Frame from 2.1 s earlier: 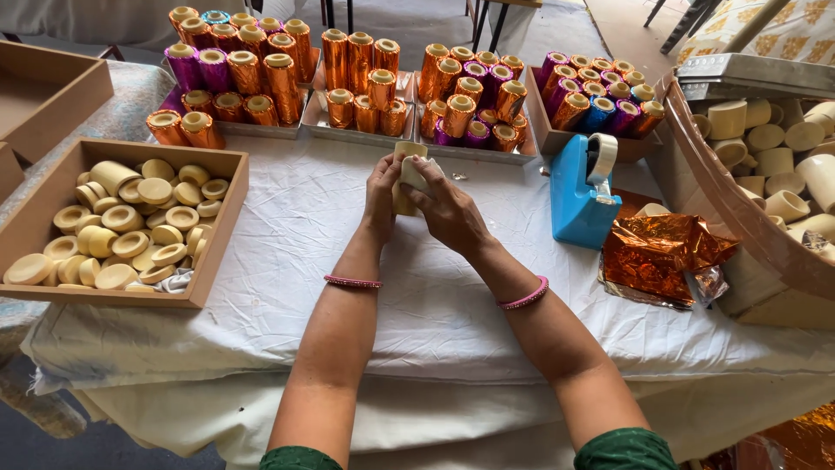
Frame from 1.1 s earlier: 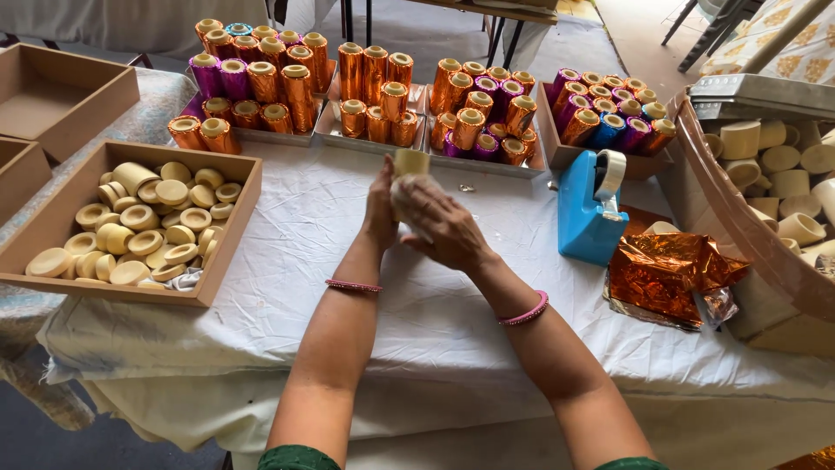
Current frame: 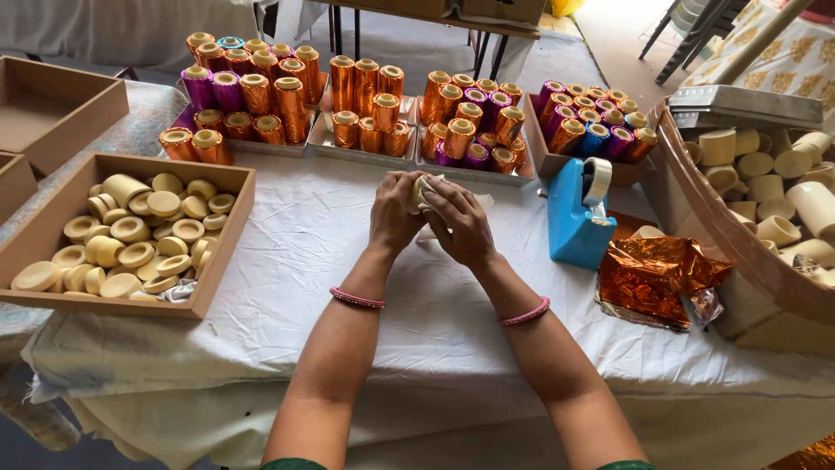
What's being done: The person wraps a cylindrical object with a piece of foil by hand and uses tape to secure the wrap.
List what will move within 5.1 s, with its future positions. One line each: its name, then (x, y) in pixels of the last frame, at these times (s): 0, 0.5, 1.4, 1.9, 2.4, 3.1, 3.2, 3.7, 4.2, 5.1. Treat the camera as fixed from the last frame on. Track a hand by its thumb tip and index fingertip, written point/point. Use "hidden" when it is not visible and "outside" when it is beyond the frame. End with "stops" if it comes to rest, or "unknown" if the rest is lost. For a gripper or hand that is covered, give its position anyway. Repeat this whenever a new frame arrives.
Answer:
cream wooden cylinder: (416, 195) (413, 188) (424, 196) (416, 196) (393, 179) (401, 186) (386, 181) (441, 216) (418, 190) (440, 185)
small white cloth: (437, 197) (435, 202) (434, 197) (425, 188) (402, 203) (426, 190) (405, 200) (459, 214) (440, 195) (447, 245)
left hand: (434, 207)/(421, 173) (426, 197)/(415, 167) (436, 208)/(429, 171) (401, 171)/(417, 167) (360, 167)/(386, 162) (384, 174)/(401, 169) (363, 172)/(391, 171) (458, 221)/(448, 196) (428, 199)/(415, 172) (459, 196)/(437, 160)
right hand: (425, 209)/(427, 190) (420, 213)/(420, 194) (441, 193)/(441, 168) (404, 233)/(414, 183) (391, 263)/(384, 205) (393, 239)/(413, 180) (385, 264)/(385, 200) (472, 181)/(453, 184) (428, 204)/(430, 179) (475, 185)/(430, 178)

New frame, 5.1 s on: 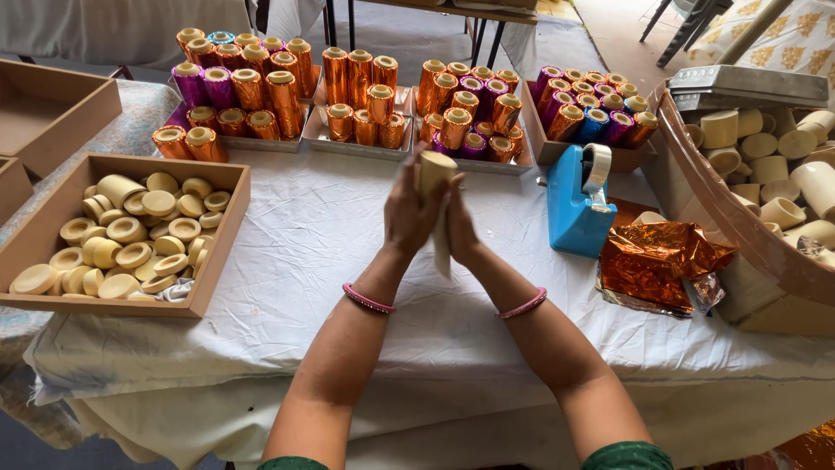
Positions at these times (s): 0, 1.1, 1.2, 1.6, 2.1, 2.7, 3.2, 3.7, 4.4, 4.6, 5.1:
cream wooden cylinder: (433, 178) (435, 202) (446, 206) (398, 174) (421, 196) (440, 208) (424, 208) (423, 187) (408, 184) stops
small white cloth: (442, 238) (455, 201) (467, 181) (423, 182) (442, 170) (466, 186) (443, 166) (446, 225) (428, 200) (425, 190) (421, 187)
left hand: (453, 187)/(430, 151) (421, 172)/(433, 167) (452, 190)/(449, 172) (372, 168)/(388, 157) (421, 181)/(427, 167) (444, 185)/(456, 185) (413, 171)/(431, 164) (437, 192)/(418, 165) (419, 186)/(407, 167) (418, 190)/(413, 172) (412, 187)/(406, 168)
right hand: (469, 176)/(423, 170) (432, 198)/(448, 147) (468, 181)/(490, 136) (379, 259)/(375, 197) (400, 216)/(436, 157) (468, 175)/(481, 141) (409, 217)/(421, 162) (435, 190)/(431, 179) (413, 207)/(413, 185) (409, 209)/(412, 182) (400, 224)/(401, 189)

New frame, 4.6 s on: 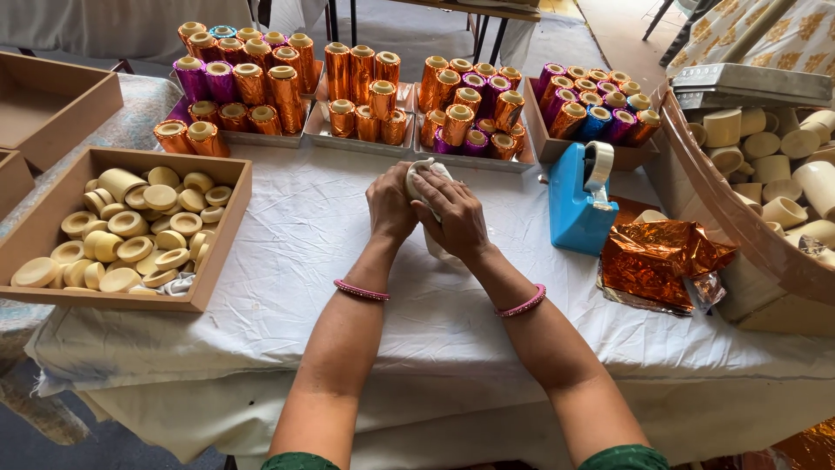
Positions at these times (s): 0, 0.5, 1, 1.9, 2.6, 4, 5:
cream wooden cylinder: (415, 181) (410, 180) (406, 180) (438, 201) (428, 189) (418, 197) (420, 203)
small white cloth: (429, 185) (425, 182) (420, 186) (445, 224) (446, 225) (427, 214) (440, 238)
left hand: (422, 186)/(417, 167) (416, 183)/(411, 163) (411, 176)/(404, 163) (444, 194)/(447, 176) (438, 195)/(427, 172) (429, 201)/(420, 181) (438, 211)/(429, 187)
right hand: (413, 205)/(416, 177) (404, 219)/(405, 184) (404, 218)/(404, 185) (432, 198)/(442, 166) (441, 191)/(438, 178) (420, 212)/(413, 208) (430, 205)/(426, 198)

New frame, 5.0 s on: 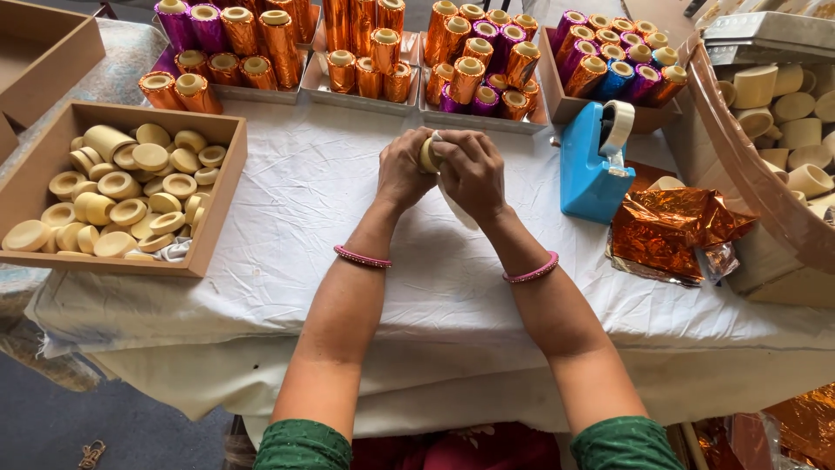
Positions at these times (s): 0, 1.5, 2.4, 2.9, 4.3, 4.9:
right hand: (440, 156)/(436, 148) (441, 156)/(440, 151) (439, 161)/(438, 156) (433, 164)/(430, 165) (441, 161)/(439, 161) (431, 168)/(431, 170)

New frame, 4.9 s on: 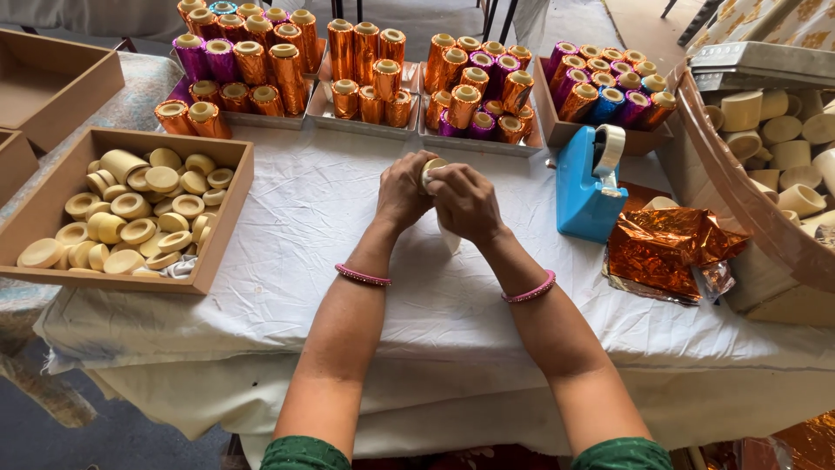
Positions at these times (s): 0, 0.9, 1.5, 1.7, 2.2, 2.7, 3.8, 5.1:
cream wooden cylinder: (431, 176) (429, 177) (429, 174) (428, 175) (428, 174) (433, 176) (392, 157) (421, 173)
small white cloth: (446, 219) (448, 217) (439, 214) (442, 215) (441, 215) (447, 215) (417, 211) (432, 162)
left hand: (440, 187)/(437, 162) (440, 192)/(436, 162) (442, 186)/(433, 158) (438, 189)/(432, 159) (443, 190)/(436, 160) (442, 194)/(438, 164) (394, 142)/(375, 136) (410, 149)/(425, 148)
right hand: (430, 190)/(430, 192) (442, 176)/(440, 172) (426, 190)/(430, 192) (435, 184)/(436, 185) (431, 186)/(430, 186) (442, 179)/(443, 178) (417, 193)/(413, 177) (438, 172)/(433, 162)

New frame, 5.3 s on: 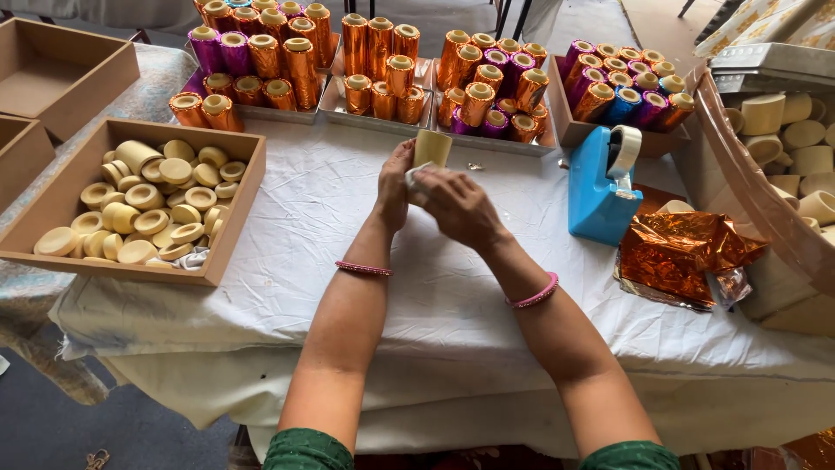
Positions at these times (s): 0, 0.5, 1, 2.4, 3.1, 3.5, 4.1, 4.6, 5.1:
cream wooden cylinder: (428, 163) (427, 167) (431, 173) (422, 163) (435, 179) (430, 175) (435, 180) stops
small white cloth: (419, 184) (427, 181) (436, 174) (415, 189) (451, 184) (434, 185) (452, 190) stops
left hand: (409, 142)/(427, 140) (405, 145)/(421, 136) (415, 146)/(428, 141) (405, 141)/(420, 141) (419, 150)/(434, 146) (410, 147)/(427, 141) (427, 150)/(437, 142) stops
right hand: (417, 201)/(409, 193) (419, 199)/(415, 186) (431, 190)/(428, 181) (414, 207)/(408, 201) (440, 182)/(441, 176) (424, 196)/(421, 190) (452, 176)/(447, 169) (460, 172)/(455, 165) (454, 177)/(447, 172)

